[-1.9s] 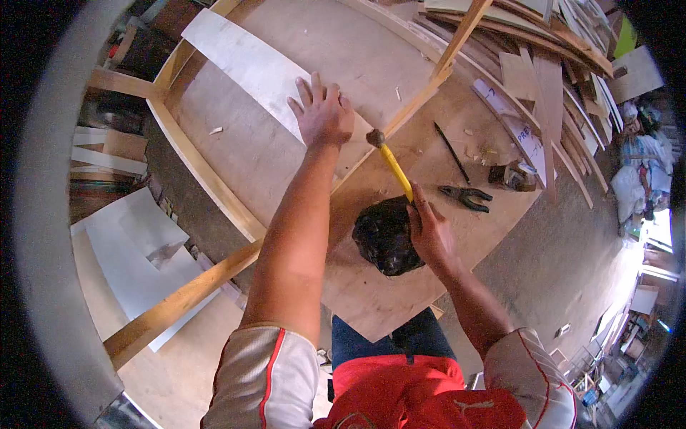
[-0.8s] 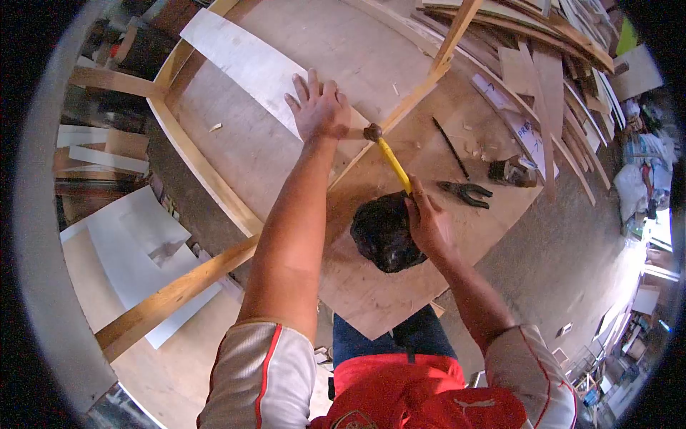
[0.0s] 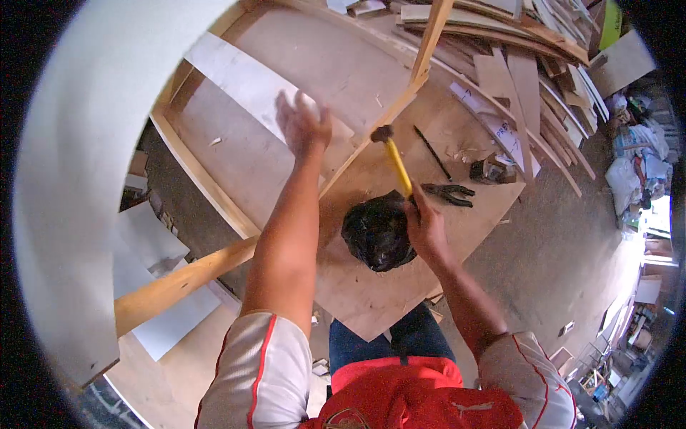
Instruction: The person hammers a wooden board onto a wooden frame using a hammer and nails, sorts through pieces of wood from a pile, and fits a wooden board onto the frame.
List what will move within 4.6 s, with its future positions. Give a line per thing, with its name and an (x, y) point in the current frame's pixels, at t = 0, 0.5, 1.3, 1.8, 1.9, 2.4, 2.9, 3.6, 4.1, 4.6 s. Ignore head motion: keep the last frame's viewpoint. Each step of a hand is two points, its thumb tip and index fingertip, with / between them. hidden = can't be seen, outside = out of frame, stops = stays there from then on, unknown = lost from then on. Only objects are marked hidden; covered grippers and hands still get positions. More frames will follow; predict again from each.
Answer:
yellow-handled hammer: (398, 164) (451, 188) (443, 215) (422, 211) (413, 218) (279, 333) (180, 294) (155, 224) (159, 228) (186, 261)
black plastic bag: (377, 232) (377, 232) (377, 232) (385, 238) (380, 244) (278, 329) (189, 310) (163, 245) (161, 238) (183, 265)
long pale plywood board: (263, 91) (274, 104) (270, 98) (284, 74) stops
left hand: (322, 103)/(294, 89) (275, 139)/(313, 125) (283, 136)/(315, 139) (367, 237)/(354, 227) (362, 244)/(353, 234) (271, 317)/(272, 310) (184, 307)/(186, 303) (164, 241)/(167, 240) (164, 235)/(167, 232) (184, 260)/(189, 255)
right hand: (408, 202)/(413, 178) (447, 221)/(452, 204) (436, 245)/(450, 235) (407, 243)/(418, 235) (406, 249)/(411, 244) (296, 345)/(300, 340) (206, 318)/(210, 316) (169, 252)/(178, 251) (162, 253)/(170, 254) (185, 280)/(193, 279)

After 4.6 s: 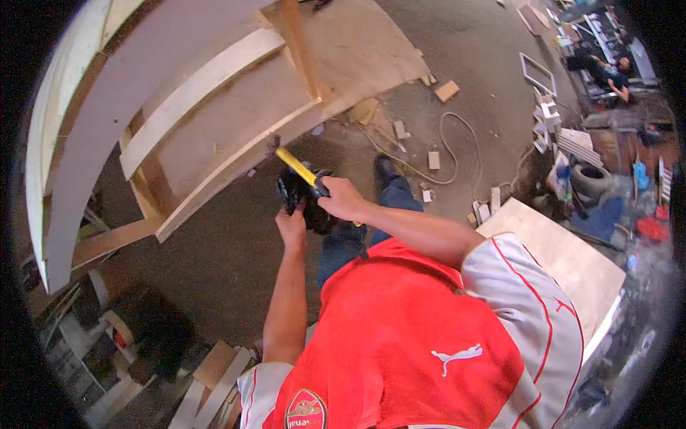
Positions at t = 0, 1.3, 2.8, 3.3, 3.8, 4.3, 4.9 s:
yellow-handled hammer: (297, 166) (140, 183) (146, 186) stops
black plastic bag: (304, 197) (153, 197) (159, 196) stops
long pale plywood board: (196, 88) (196, 88) (196, 88) (196, 88) (185, 120) (182, 119) (163, 129)
left hand: (302, 201)/(299, 198) (145, 201)/(153, 200) (121, 208)/(125, 203) (113, 159)/(118, 149) (128, 153)/(134, 150) (141, 147)/(150, 143) (134, 152)/(145, 150)
right hand: (321, 199)/(324, 191) (157, 188)/(156, 179) (130, 232)/(133, 232) (123, 177)/(130, 170) (126, 178)/(132, 172) stops

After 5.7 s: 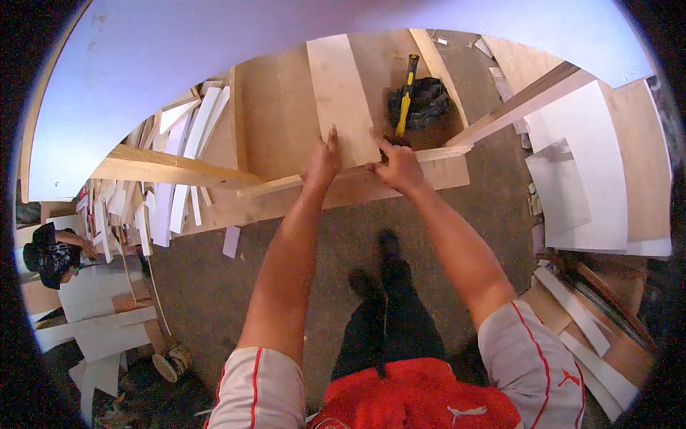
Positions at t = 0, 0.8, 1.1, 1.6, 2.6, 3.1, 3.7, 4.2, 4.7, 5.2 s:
yellow-handled hammer: (406, 102) (406, 102) (406, 102) (406, 102) (406, 102) (406, 102) (406, 102) (405, 99) (374, 85) (371, 92)
left hand: (335, 132)/(321, 138) (343, 135)/(337, 115) stops
right hand: (368, 166)/(373, 133) (408, 108)/(404, 100) (421, 105)/(421, 107) (414, 101)/(417, 99) (420, 102)/(421, 103) (410, 111)/(415, 111) (420, 104)/(423, 105) (400, 102)/(415, 106) (376, 94)/(386, 99) (409, 120)/(413, 118)

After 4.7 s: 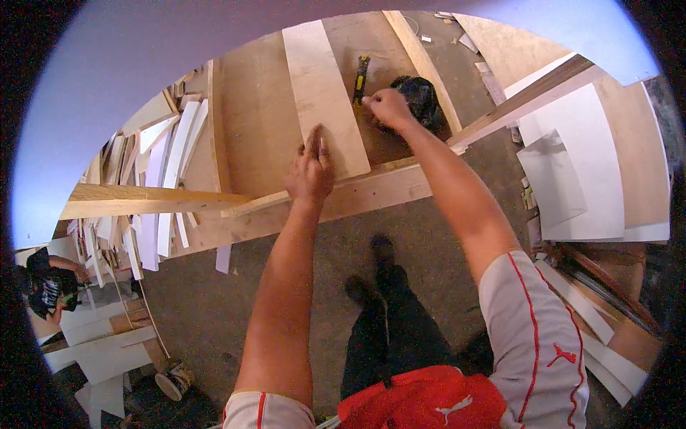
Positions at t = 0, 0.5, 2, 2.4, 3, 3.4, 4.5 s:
right hand: (362, 100)/(372, 105) (398, 127)/(402, 124) (393, 127)/(390, 122) (389, 136)/(389, 136) (395, 139)/(401, 138) (403, 136)/(405, 131) (403, 114)/(407, 115)

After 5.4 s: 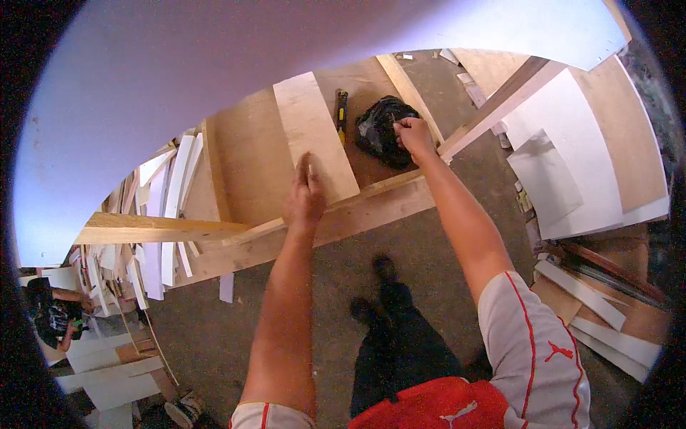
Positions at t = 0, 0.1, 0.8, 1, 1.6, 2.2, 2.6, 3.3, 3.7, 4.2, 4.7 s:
yellow-handled hammer: (341, 121) (341, 121) (341, 121) (341, 121) (341, 121) (341, 121) (341, 121) (341, 121) (340, 114) (359, 113) (380, 110)
small metal nail: (394, 122) (395, 123) (395, 128) (395, 127) (392, 124) (359, 170) (350, 189) stops
left hand: (314, 170)/(306, 154) (313, 171)/(305, 156) (313, 170)/(304, 155) (312, 169)/(304, 153) (311, 171)/(305, 154) (323, 180)/(330, 165) (329, 195)/(333, 180) (344, 195)/(342, 190) stops
right hand: (394, 126)/(395, 129) (394, 124)/(393, 127) (393, 128)/(396, 127) (396, 128)/(398, 119) (391, 128)/(390, 127) (363, 168)/(363, 167) (358, 189)/(354, 184) (358, 183)/(351, 178) (350, 138)/(349, 137) (353, 114)/(346, 113) (391, 125)/(397, 114)

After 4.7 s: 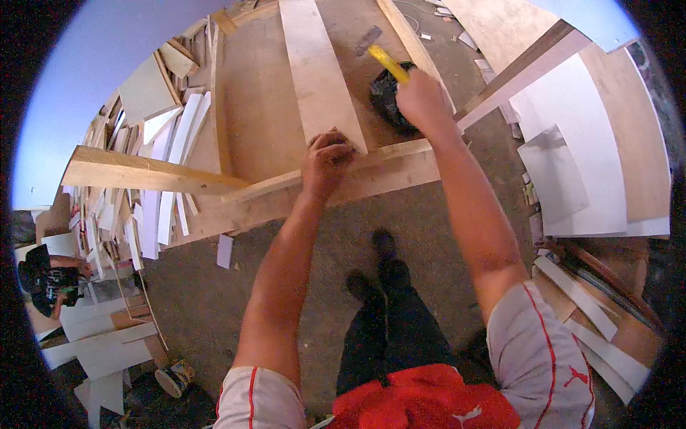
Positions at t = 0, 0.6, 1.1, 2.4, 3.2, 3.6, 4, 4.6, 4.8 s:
yellow-handled hammer: (394, 70) (406, 178) (401, 147) (393, 142) (395, 145) (394, 168) (386, 165) stops
right hand: (405, 85)/(411, 76) (404, 200)/(415, 187) (383, 150)/(394, 151) (376, 156)/(396, 147) (381, 156)/(397, 146) (401, 184)/(402, 159) stops

